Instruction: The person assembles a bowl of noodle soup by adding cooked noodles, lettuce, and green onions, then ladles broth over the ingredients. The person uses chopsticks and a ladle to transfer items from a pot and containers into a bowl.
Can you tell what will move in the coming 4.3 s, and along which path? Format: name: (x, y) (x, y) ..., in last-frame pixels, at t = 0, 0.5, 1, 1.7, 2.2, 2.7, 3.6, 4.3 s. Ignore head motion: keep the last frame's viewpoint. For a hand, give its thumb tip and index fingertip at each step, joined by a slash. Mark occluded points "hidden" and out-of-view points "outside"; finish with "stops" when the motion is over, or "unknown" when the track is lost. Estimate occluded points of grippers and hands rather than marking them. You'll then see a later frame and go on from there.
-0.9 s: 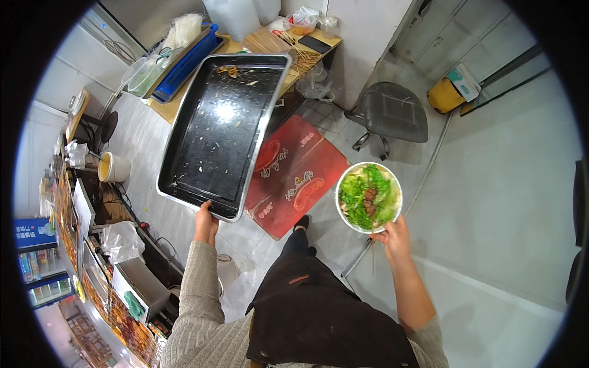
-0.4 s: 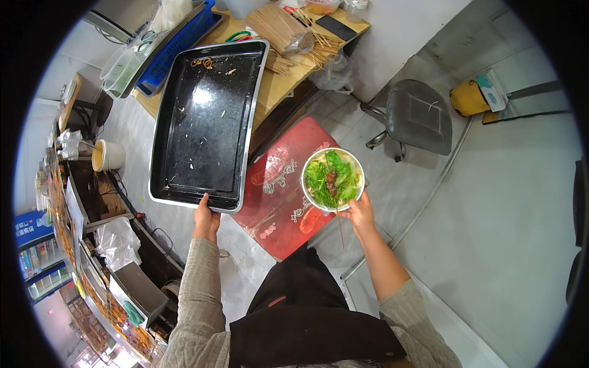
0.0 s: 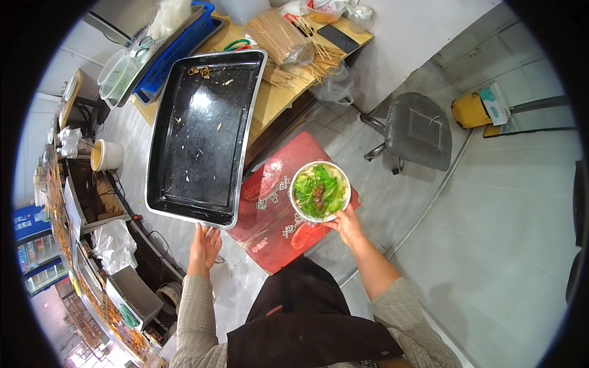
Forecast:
black rectangular tray: (202, 136) (249, 131) stops
white bowl of noodle soup with lettuce: (320, 191) (371, 201) stops
left hand: (198, 225)/(213, 224) (299, 258)/(296, 275) (419, 229)/(418, 216) (449, 169)/(446, 178) (479, 236)/(476, 238) (486, 210)/(481, 219) (483, 212)/(473, 215) (488, 211)/(476, 215)
right hand: (337, 210)/(337, 197) (399, 238)/(394, 248) (447, 228)/(443, 229) (503, 168)/(497, 169) (552, 118)/(546, 111) (494, 168)/(490, 174) (487, 208)/(476, 198) (489, 207)/(478, 196)

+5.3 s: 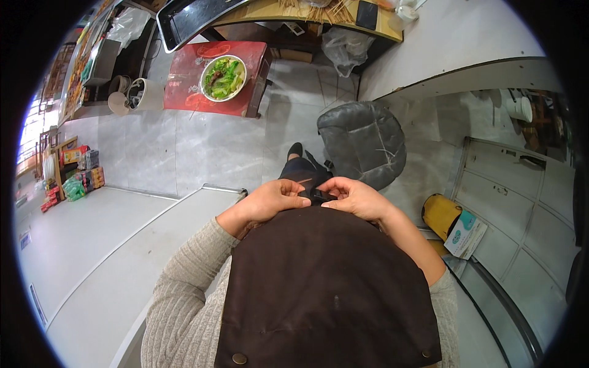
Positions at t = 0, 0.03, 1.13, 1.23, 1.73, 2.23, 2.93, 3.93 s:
left hand: (308, 200)/(307, 197) (308, 200)/(307, 197) (317, 199)/(307, 204) (316, 201)/(307, 204) (313, 213)/(313, 200) (311, 212)/(311, 197) (236, 193)/(238, 201) (253, 232)/(253, 235)
right hand: (323, 205)/(320, 192) (323, 206)/(320, 192) (336, 204)/(338, 194) (336, 205)/(338, 195) (331, 219)/(329, 205) (330, 215)/(329, 206) (433, 204)/(426, 202) (365, 291)/(368, 292)

